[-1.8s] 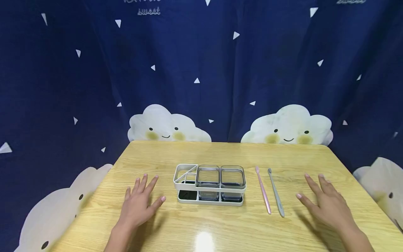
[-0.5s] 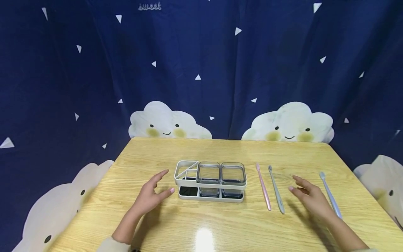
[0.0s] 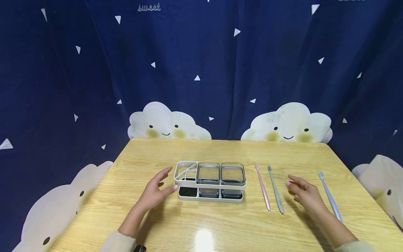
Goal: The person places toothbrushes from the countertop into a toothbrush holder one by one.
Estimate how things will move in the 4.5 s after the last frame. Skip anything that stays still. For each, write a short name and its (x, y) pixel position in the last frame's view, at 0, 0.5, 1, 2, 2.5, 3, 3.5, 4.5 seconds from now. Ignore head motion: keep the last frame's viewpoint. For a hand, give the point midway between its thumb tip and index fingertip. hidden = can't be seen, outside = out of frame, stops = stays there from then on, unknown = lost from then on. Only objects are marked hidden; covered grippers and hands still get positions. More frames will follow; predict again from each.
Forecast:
left hand: (176, 177) (179, 173) (182, 171) stops
right hand: (289, 178) (286, 177) (282, 174) (277, 173) (273, 175) (272, 177) (271, 178) (275, 175)

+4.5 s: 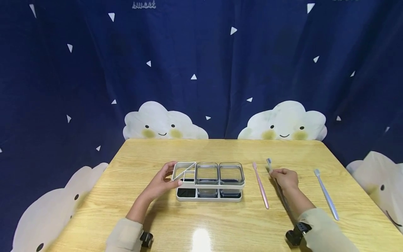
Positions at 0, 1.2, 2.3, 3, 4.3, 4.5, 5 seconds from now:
gray-green toothbrush: (276, 183) (281, 179) (278, 165) (272, 163) (252, 155) (248, 152) (237, 147)
right hand: (273, 173) (279, 164) (281, 159) (274, 157) (254, 149) (250, 146) (239, 140)

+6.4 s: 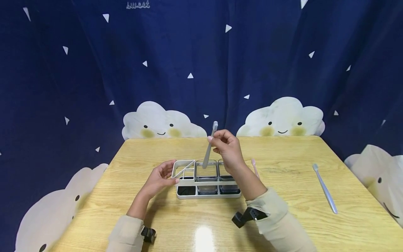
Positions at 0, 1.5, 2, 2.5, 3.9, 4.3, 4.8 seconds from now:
gray-green toothbrush: (210, 145) (194, 159) (193, 166) (193, 169) stops
right hand: (213, 138) (196, 152) (195, 159) (193, 163) (198, 161) (206, 161) (217, 160)

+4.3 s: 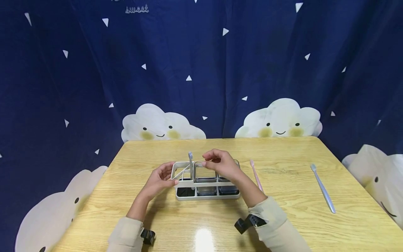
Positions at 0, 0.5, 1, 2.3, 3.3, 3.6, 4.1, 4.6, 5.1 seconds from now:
right hand: (205, 161) (216, 160) (225, 160) (250, 161) (256, 165) (256, 165) (257, 169) (257, 171) (255, 173)

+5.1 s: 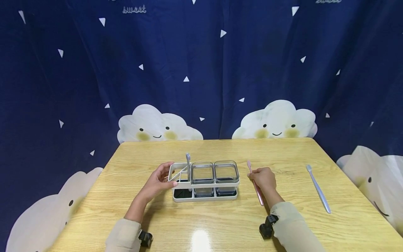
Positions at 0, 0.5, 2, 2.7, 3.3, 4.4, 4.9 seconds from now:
pink toothbrush: (256, 183) (256, 182) (257, 178) (255, 170) (254, 159) (240, 153) (227, 151)
right hand: (252, 174) (253, 175) (253, 168) (255, 159) (256, 152) (240, 147) (228, 146)

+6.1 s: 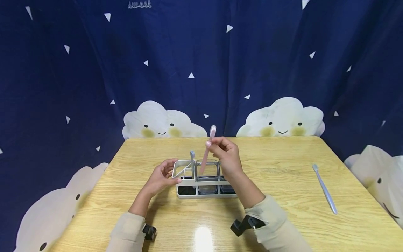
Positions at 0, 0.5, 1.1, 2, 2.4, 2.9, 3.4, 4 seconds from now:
pink toothbrush: (207, 150) (201, 152) (196, 161) (193, 172) (193, 173) (193, 174) (193, 178) (193, 178)
right hand: (209, 143) (205, 144) (199, 153) (196, 167) (195, 168) (199, 166) (202, 167) (212, 169)

